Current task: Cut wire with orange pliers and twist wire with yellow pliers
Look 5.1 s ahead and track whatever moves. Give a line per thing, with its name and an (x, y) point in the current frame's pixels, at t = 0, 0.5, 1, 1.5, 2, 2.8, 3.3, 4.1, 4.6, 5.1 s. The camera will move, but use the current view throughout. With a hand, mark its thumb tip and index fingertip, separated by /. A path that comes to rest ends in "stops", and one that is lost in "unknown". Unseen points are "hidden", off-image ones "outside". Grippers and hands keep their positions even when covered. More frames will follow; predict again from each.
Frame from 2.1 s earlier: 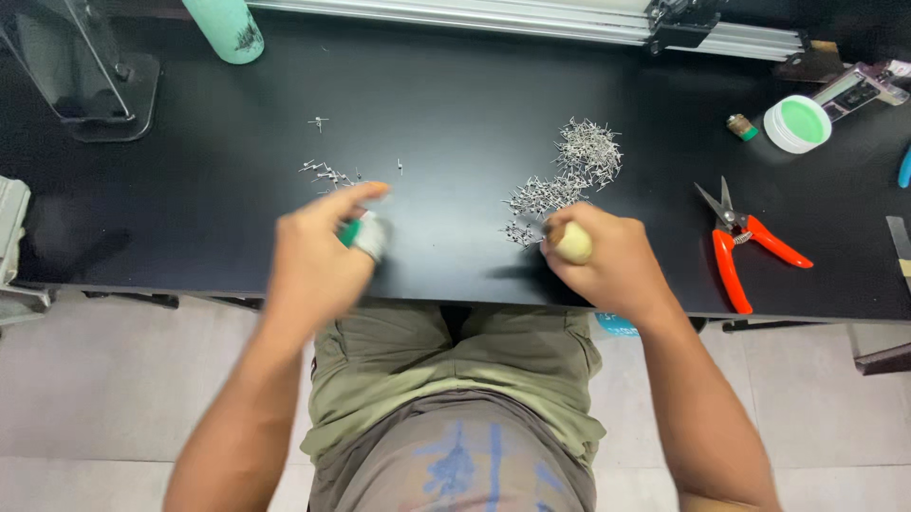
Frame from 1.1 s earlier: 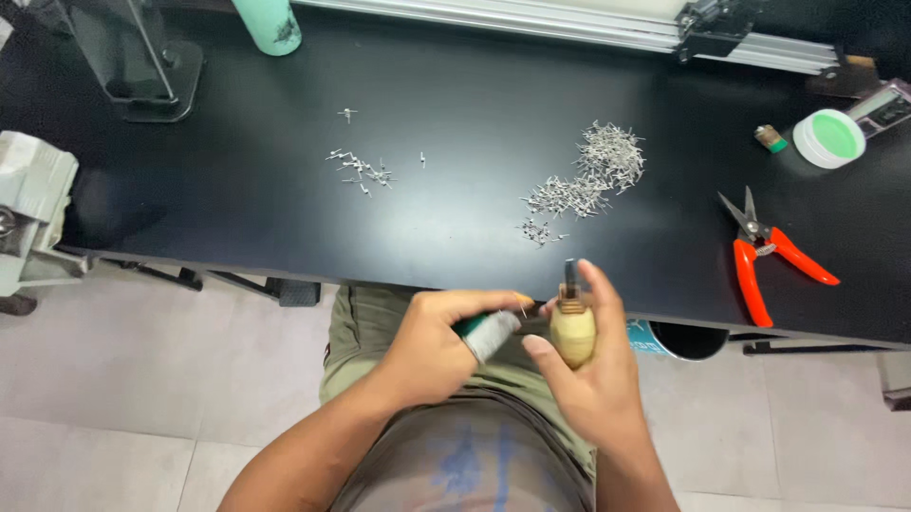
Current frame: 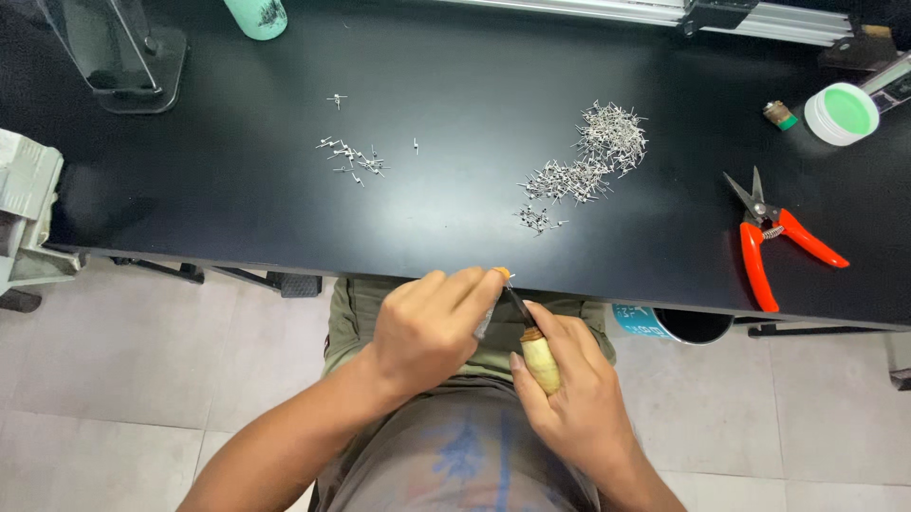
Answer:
green-handled pin holder tool: (462, 305) (458, 303) (464, 307) (461, 297) (462, 298) (462, 300) (459, 325) (458, 302) stops
left hand: (474, 287)/(502, 274) (499, 304)/(512, 305) (478, 299)/(500, 277) (494, 300)/(511, 293) (458, 309)/(503, 279) (487, 301)/(505, 302) (474, 308)/(494, 314) (488, 307)/(507, 287) stops

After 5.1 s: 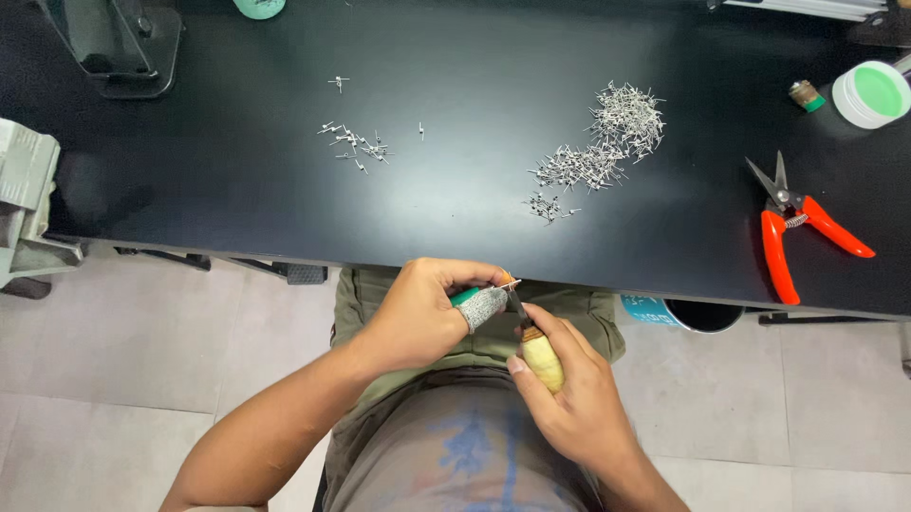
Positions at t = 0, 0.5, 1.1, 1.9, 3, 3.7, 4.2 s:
knife with yellowish wooden handle: (534, 343) (536, 348) (549, 343) (535, 341) (538, 346) (565, 348) (541, 368)
green-handled pin holder tool: (465, 296) (465, 293) (463, 291) (464, 300) (477, 328) hidden hidden
small silver metal pin: (514, 283) (511, 277) (510, 270) (512, 286) hidden hidden (478, 385)
left hand: (496, 305)/(513, 284) (488, 300)/(510, 281) (503, 289)/(512, 272) (502, 305)/(510, 290) (495, 285)/(499, 296) (468, 379)/(471, 365) (464, 379)/(460, 383)
right hand: (516, 361)/(523, 310) (519, 366)/(523, 311) (531, 359)/(531, 305) (516, 359)/(521, 305) (523, 361)/(521, 307) (563, 363)/(541, 342) (552, 366)/(524, 351)

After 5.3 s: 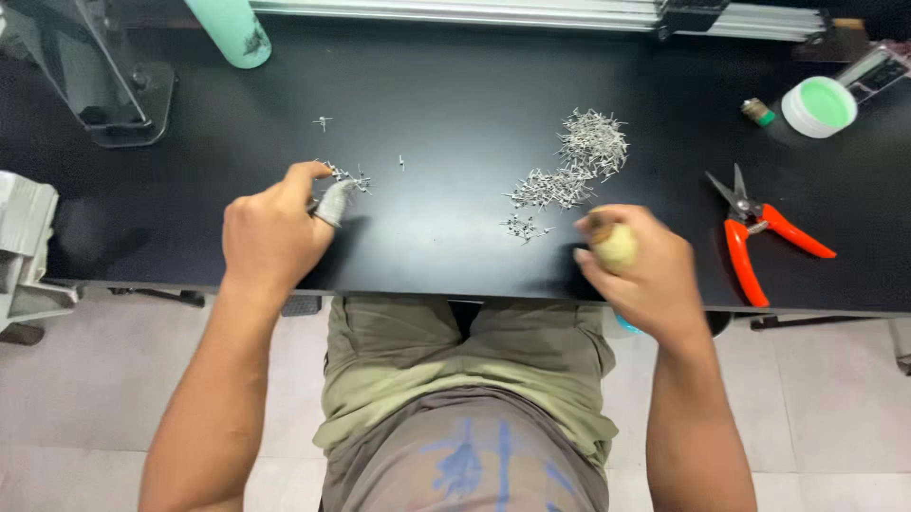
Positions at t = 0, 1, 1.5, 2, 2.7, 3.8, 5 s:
knife with yellowish wooden handle: (611, 242) (602, 310) (590, 317) (517, 343) (519, 351) (521, 351) (518, 362)
green-handled pin holder tool: (315, 203) hidden hidden (443, 311) (447, 319) (446, 308) (448, 307)
small silver metal pin: hidden (536, 317) (507, 301) (480, 286) (490, 299) stops
left hand: (325, 192)/(322, 175) (490, 323)/(523, 313) (472, 329)/(518, 313) (476, 310)/(488, 286) (489, 316)/(499, 291) (492, 309)/(502, 298) (472, 314)/(494, 297)
right hand: (582, 256)/(590, 218) (541, 313)/(571, 288) (532, 317)/(557, 298) (502, 365)/(503, 306) (501, 365)/(507, 315) (505, 361)/(511, 311) (502, 379)/(506, 327)

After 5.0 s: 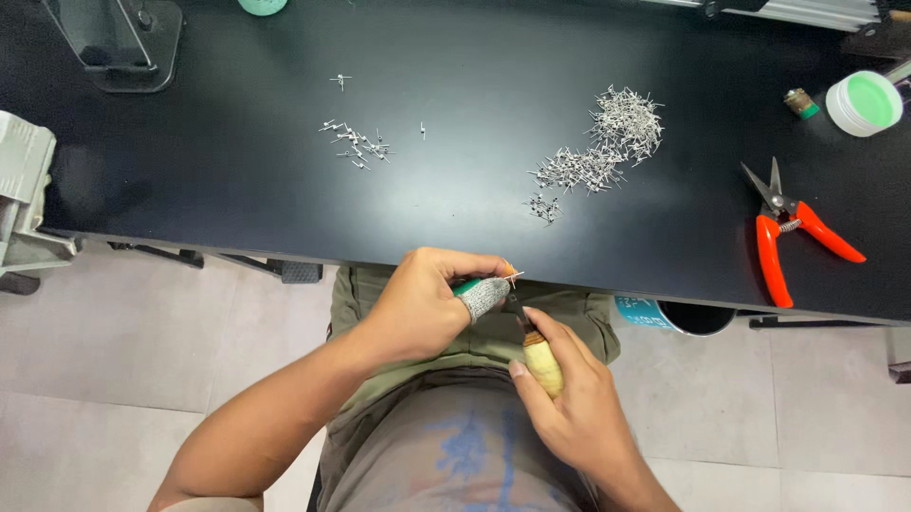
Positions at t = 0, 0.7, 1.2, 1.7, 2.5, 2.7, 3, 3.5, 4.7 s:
knife with yellowish wooden handle: (535, 348) (616, 325) (578, 206) (649, 211) (617, 297) (583, 299) (543, 335) (540, 337) (538, 340)
green-handled pin holder tool: (467, 287) (452, 276) (336, 177) (486, 277) (472, 286) (468, 288) (463, 291) (470, 297) (461, 295)
small silver metal pin: (515, 274) (500, 266) (368, 159) hidden hidden hidden hidden hidden hidden
small silver metal pin: hidden hidden hidden (582, 216) (537, 244) (525, 251) (507, 263) (513, 276) (514, 278)
left hand: (492, 296)/(516, 280) (482, 278)/(496, 271) (335, 183)/(353, 129) (513, 267)/(531, 250) (511, 299)/(552, 293) (508, 290)/(529, 268) (502, 288)/(510, 267) (507, 297)/(518, 278) (499, 296)/(516, 291)
right hand: (518, 365)/(524, 312) (582, 334)/(596, 278) (560, 227)/(562, 199) (584, 213)/(607, 197) (553, 292)/(584, 274) (539, 316)/(585, 250) (516, 350)/(530, 297) stops

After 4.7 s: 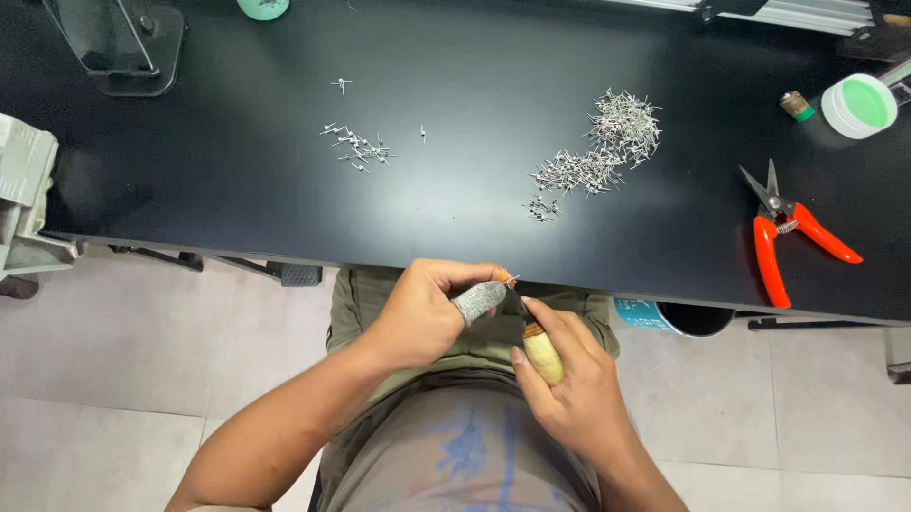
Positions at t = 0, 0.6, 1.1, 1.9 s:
left hand: (497, 296)/(514, 292) (499, 298)/(515, 286) (458, 310)/(508, 278) (460, 316)/(508, 288)

